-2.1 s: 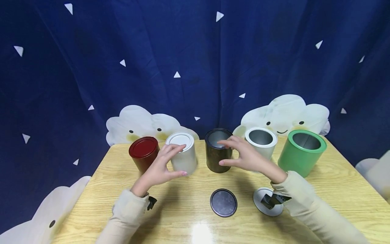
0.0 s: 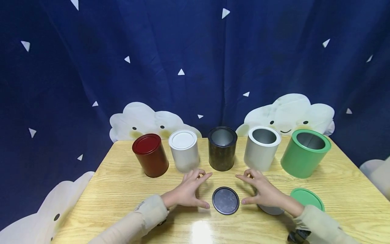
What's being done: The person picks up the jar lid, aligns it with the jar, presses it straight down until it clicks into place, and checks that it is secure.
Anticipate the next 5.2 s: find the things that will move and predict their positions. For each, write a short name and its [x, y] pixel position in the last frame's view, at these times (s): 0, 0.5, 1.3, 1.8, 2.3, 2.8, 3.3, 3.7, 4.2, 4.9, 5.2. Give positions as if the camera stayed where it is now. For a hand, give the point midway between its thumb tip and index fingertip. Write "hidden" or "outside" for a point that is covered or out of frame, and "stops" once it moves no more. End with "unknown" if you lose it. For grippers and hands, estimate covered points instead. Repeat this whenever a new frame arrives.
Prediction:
black round lid: [225, 201] [225, 201] [225, 201] [226, 201] [226, 201] [227, 199] [228, 196] [228, 193] [227, 190] [228, 183] [228, 178]
left hand: [212, 189] [215, 193] [217, 198] [219, 198] [219, 198] [220, 196] [220, 192] [220, 189] [219, 186] [218, 179] [218, 177]
right hand: [240, 189] [236, 197] [235, 199] [234, 199] [234, 199] [235, 198] [236, 194] [236, 192] [237, 188] [237, 182] [237, 178]

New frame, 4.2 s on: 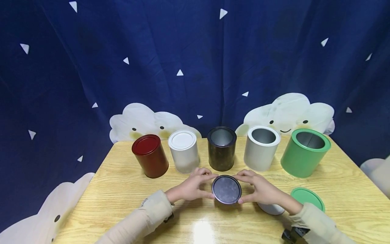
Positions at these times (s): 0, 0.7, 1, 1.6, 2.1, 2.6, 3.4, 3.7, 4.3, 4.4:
black round lid: [227, 190] [227, 183] [227, 179] [226, 171] [225, 161] [224, 151] [224, 140] [224, 137] [223, 134] [222, 134]
left hand: [219, 186] [217, 180] [217, 177] [217, 169] [216, 160] [216, 150] [215, 139] [215, 136] [215, 133] [215, 132]
right hand: [236, 188] [236, 182] [237, 178] [237, 171] [237, 160] [237, 151] [235, 139] [234, 137] [232, 134] [232, 133]

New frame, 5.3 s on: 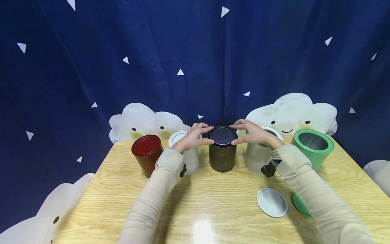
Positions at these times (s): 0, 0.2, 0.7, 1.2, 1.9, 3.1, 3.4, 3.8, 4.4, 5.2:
left hand: [215, 134] [215, 135] [215, 136] [215, 135] [217, 136] [220, 137] [219, 136] [219, 137] [221, 136] [225, 143]
right hand: [233, 135] [232, 135] [232, 135] [232, 135] [232, 136] [230, 136] [231, 136] [232, 136] [234, 135] [246, 141]

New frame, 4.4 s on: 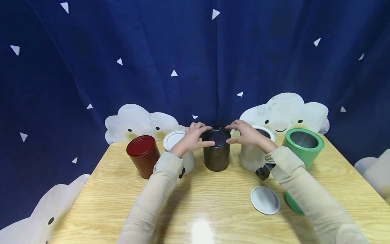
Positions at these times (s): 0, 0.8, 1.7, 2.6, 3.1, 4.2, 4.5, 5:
left hand: [215, 136] [218, 142] [230, 161] [249, 184] [252, 187] [255, 199] stops
right hand: [228, 135] [239, 140] [257, 158] [271, 182] [273, 188] [271, 198] stops

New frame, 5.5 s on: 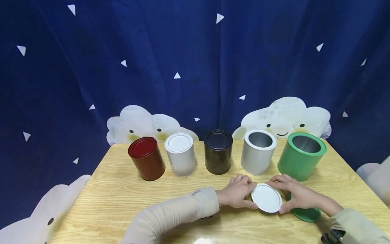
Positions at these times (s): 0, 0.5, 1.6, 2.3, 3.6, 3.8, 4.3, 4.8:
white round lid: [267, 198] [269, 190] [268, 175] [269, 163] [267, 140] [267, 138] [266, 134] [264, 133]
left hand: [259, 197] [262, 188] [259, 174] [259, 162] [259, 141] [259, 138] [259, 134] [257, 133]
right hand: [273, 197] [275, 190] [276, 176] [277, 164] [274, 142] [275, 139] [273, 135] [271, 134]

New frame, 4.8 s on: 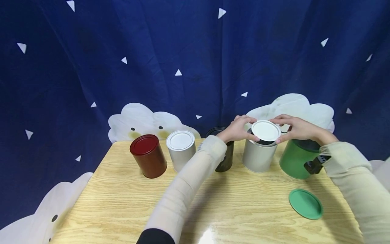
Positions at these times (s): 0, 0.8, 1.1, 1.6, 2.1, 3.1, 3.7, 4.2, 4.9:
left hand: [259, 130] [257, 135] [257, 136] [257, 135] [258, 135] [258, 136] [261, 134] [262, 136] [271, 150]
right hand: [273, 131] [271, 134] [270, 135] [271, 135] [271, 135] [270, 136] [273, 133] [280, 140] [296, 156]

